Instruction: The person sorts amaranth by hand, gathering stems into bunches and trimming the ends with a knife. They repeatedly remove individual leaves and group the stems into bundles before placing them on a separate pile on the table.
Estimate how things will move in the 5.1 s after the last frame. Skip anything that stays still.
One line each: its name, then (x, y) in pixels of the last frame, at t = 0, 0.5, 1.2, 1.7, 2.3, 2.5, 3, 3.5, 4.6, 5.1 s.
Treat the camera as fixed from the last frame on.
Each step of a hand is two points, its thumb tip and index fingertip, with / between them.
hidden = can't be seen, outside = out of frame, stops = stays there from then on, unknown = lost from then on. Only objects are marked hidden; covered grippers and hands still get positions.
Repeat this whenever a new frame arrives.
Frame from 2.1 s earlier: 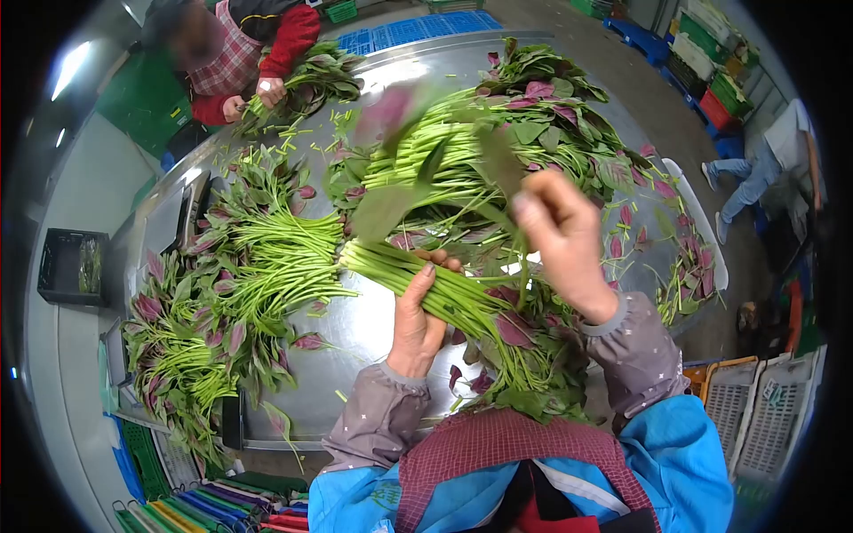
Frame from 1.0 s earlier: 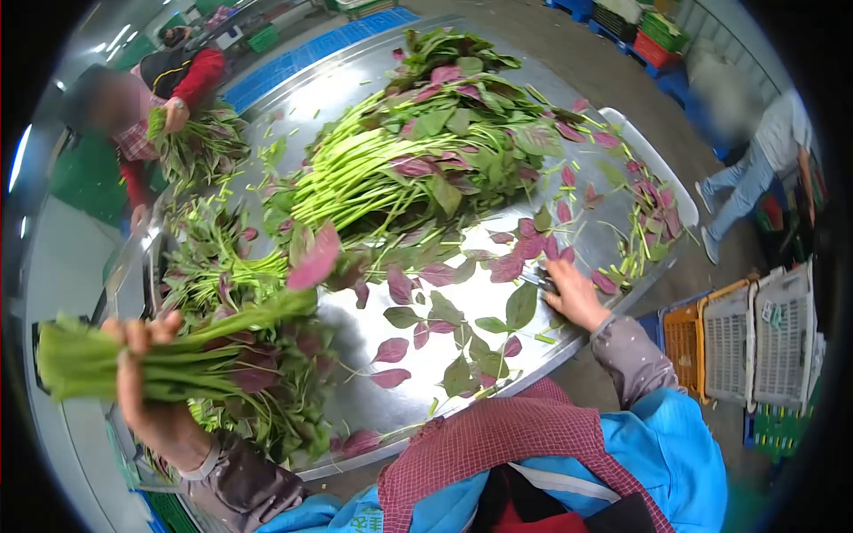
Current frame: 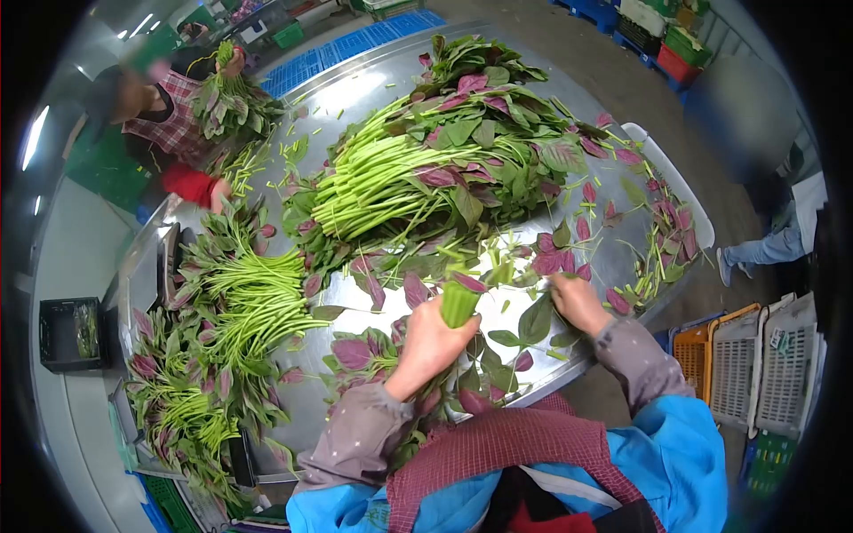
bunch of amaranth: (429, 353) (404, 328) (457, 283) (399, 298) (387, 331) (397, 330) (403, 333) (399, 336) (395, 346) (388, 339)
left hand: (475, 317)/(460, 306) (419, 244)/(413, 237) (478, 356)/(447, 298) (403, 354)/(378, 329) (362, 357)/(370, 323) (368, 353)/(376, 310) (372, 355)/(386, 312) (379, 359)/(398, 316) (398, 386)/(381, 342) (397, 390)/(390, 351)
right hand: (555, 291)/(555, 285) (460, 349)/(467, 259) (453, 301)/(446, 277) (555, 242)/(513, 227) (475, 305)/(470, 290) (449, 335)/(456, 308) (484, 273)/(483, 247) (449, 312)/(443, 284) (499, 240)/(491, 234) (490, 236)/(486, 241)

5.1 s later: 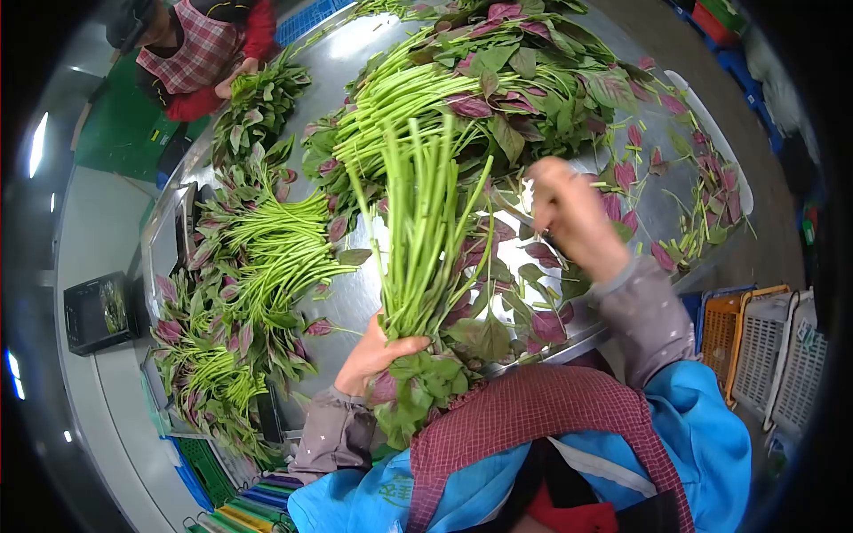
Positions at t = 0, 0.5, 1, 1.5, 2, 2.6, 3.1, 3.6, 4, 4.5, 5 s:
bunch of amaranth: (420, 286) (404, 290) (415, 286) (424, 294) (438, 301) (482, 378) (411, 277) (450, 277) (450, 269) (453, 272) (269, 242)
left hand: (430, 345)/(423, 300) (404, 357)/(402, 322) (406, 367)/(421, 330) (406, 373)/(430, 337) (416, 377)/(442, 341) (432, 412)/(469, 363) (397, 264)/(432, 241) (468, 342)/(489, 333) (462, 340)/(476, 320) (461, 367)/(453, 343) (314, 322)/(309, 307)
right hand: (536, 172)/(532, 178) (518, 228)/(510, 221) (455, 291)/(451, 259) (539, 235)/(534, 159) (527, 212)/(527, 204) (455, 244)/(444, 236) (515, 370)/(489, 336) (488, 357)/(486, 343) (506, 342)/(500, 329) (540, 336)/(538, 299) (676, 196)/(671, 165)

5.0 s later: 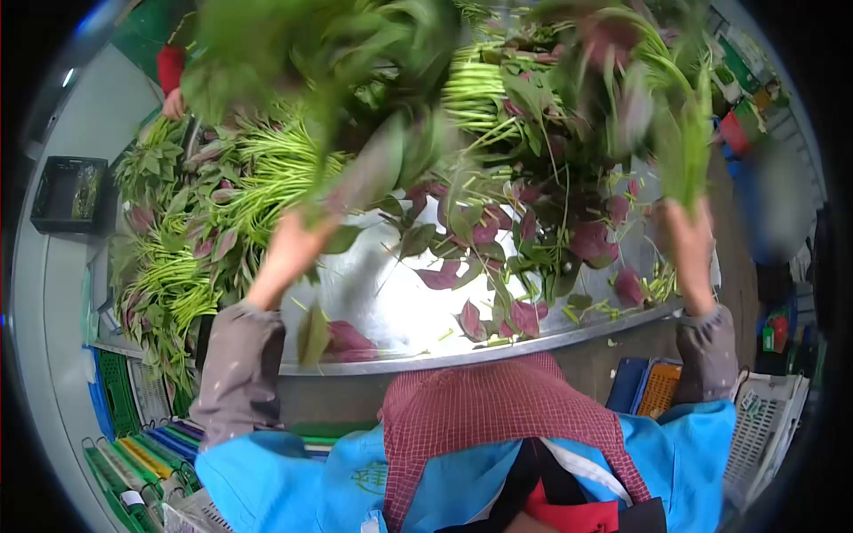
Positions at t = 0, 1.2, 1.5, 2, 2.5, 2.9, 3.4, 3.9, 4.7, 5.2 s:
bunch of amaranth: (340, 120) (439, 246) (429, 235) (308, 160) (360, 187) (443, 240) (442, 242) (433, 236) (456, 217) (455, 221)
left hand: (325, 225)/(321, 214) (468, 301)/(476, 296) (465, 301)/(464, 295) (314, 231)/(320, 226) (403, 227)/(411, 219) (472, 302)/(475, 291) (475, 307)/(482, 301) (476, 308)/(482, 301) (490, 315)/(477, 288) (488, 314)/(487, 295)
right hand: (668, 203)/(667, 186) (476, 320)/(474, 302) (512, 284)/(510, 282) (669, 176)/(659, 187) (601, 177)/(588, 188) (490, 310)/(486, 291) (490, 271)/(499, 240) (525, 297)/(535, 301) (476, 273)/(475, 249) (532, 303)/(532, 291)

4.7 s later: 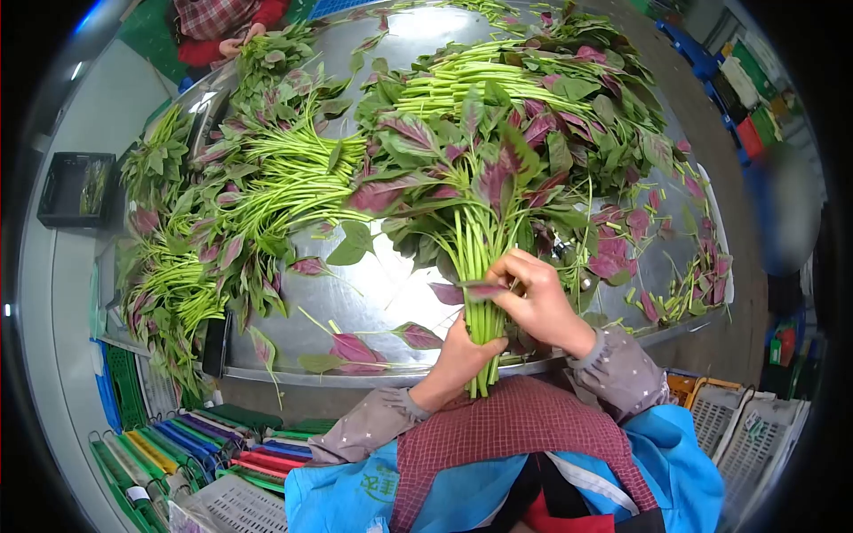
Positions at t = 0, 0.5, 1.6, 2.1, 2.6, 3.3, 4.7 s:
bunch of amaranth: (473, 233) (471, 238) (469, 231) (467, 227) (503, 205) (523, 268) (480, 233)
left hand: (504, 338)/(491, 308) (501, 339)/(502, 316) (500, 330)/(488, 310) (501, 328)/(495, 315) (485, 323)/(476, 285) (504, 368)/(520, 332) (503, 345)/(506, 316)
right hand: (492, 299)/(493, 274) (547, 328)/(548, 314) (483, 232)/(495, 223) (508, 333)/(506, 328) (477, 312)/(479, 279) (503, 333)/(489, 323) (494, 347)/(484, 306)

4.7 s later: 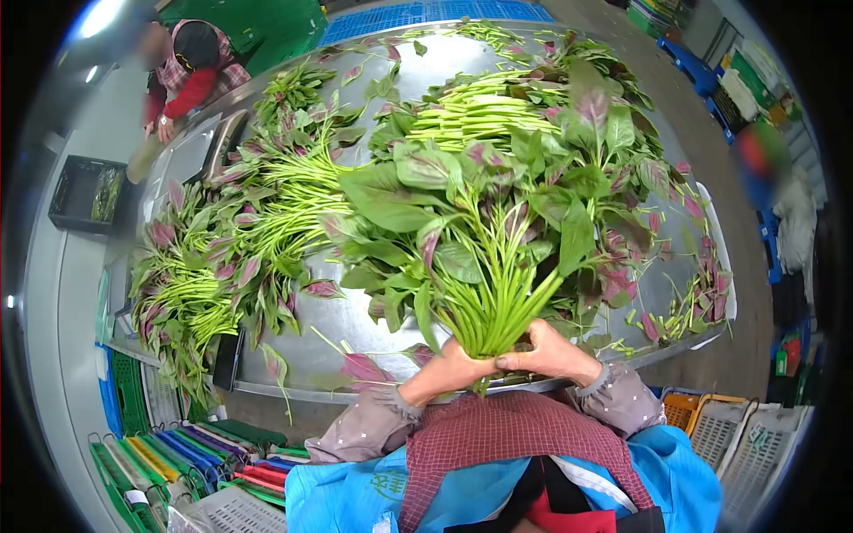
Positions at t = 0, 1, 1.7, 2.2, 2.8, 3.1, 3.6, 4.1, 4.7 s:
bunch of amaranth: (486, 260) (409, 299) (505, 318) (260, 128) (289, 192) (275, 196) stops
left hand: (507, 364)/(510, 337) (391, 295)/(392, 281) (437, 274)/(443, 267) (313, 151)/(309, 148) (326, 189)/(317, 201) (343, 180)/(322, 166) (365, 174)/(359, 168) (312, 202)/(315, 188) (302, 193)/(312, 163)
right hand: (498, 364)/(489, 328) (500, 369)/(493, 346) (500, 362)/(491, 349) (496, 346)/(487, 334) (492, 334)/(484, 321) (490, 335)/(483, 325) stops

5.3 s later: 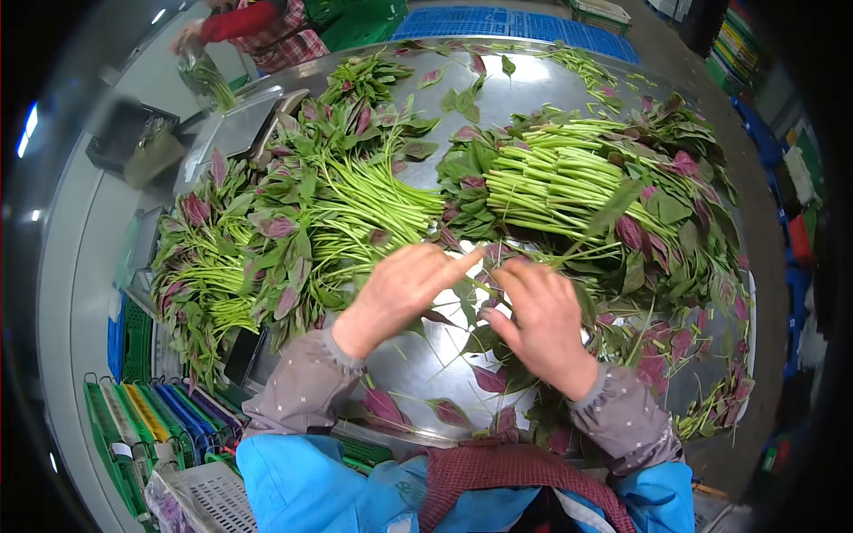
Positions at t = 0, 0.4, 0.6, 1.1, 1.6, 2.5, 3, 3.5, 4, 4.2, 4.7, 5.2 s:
knife: hidden hidden hidden hidden (616, 393) (694, 399) (412, 333) (416, 232) (419, 225) (418, 227) (415, 237) (414, 222)
large bundle of amaranth stems: (340, 207) (340, 207) (340, 207) (340, 207) hidden hidden (337, 203) (336, 195) (325, 187) (323, 187) (320, 194) (320, 196)
left hand: (441, 284)/(476, 249) (365, 278)/(393, 252) (315, 230)/(333, 204) (346, 277)/(357, 246) (370, 338)/(364, 334) (398, 339)/(390, 307) (399, 185)/(412, 168) (400, 199)/(393, 198) (366, 253)/(395, 192) (384, 255)/(397, 191) (382, 243)/(392, 191) (384, 241)/(390, 196)
right hand: (499, 305)/(505, 281) (531, 366)/(536, 367) (548, 368)/(552, 373) (615, 377)/(607, 395) (632, 422)/(643, 408) (689, 425)/(683, 415) (390, 363)/(389, 361) (393, 245)/(395, 249) (395, 239)/(398, 240) (395, 237)/(399, 239) (405, 273)/(420, 256) (413, 252)/(423, 246)

